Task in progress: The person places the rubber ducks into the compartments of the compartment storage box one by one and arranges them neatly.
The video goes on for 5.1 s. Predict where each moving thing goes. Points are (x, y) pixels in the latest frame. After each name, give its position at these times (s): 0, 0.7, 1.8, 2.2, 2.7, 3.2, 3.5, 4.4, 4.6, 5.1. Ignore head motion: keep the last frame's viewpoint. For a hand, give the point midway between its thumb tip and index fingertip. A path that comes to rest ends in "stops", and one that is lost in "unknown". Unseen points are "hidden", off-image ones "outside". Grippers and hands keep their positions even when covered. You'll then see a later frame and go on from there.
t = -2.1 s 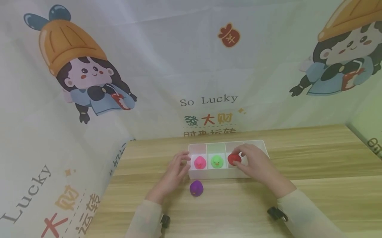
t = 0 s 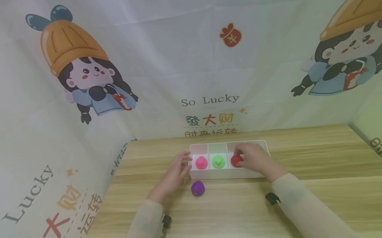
right hand: (229, 158) (227, 156) (221, 158) (215, 163) (208, 170) (198, 177) (194, 179) (190, 182) stops

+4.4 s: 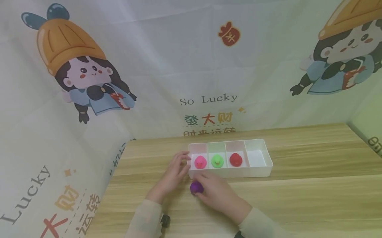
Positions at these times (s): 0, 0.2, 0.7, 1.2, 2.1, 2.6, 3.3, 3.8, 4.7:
purple rubber duck: (196, 188) (196, 188) (196, 188) (197, 188) (200, 187) (203, 186) (207, 182) (211, 178) (220, 173)
right hand: (189, 181) (189, 182) (188, 182) (189, 182) (192, 183) (195, 182) (200, 179) (204, 176) (213, 171)

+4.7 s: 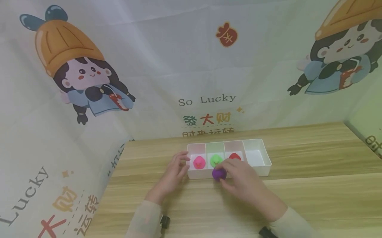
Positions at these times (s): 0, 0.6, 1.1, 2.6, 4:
purple rubber duck: (219, 173) (225, 168) (236, 163) (254, 154) (254, 158)
right hand: (212, 171) (217, 166) (227, 161) (244, 152) (244, 155)

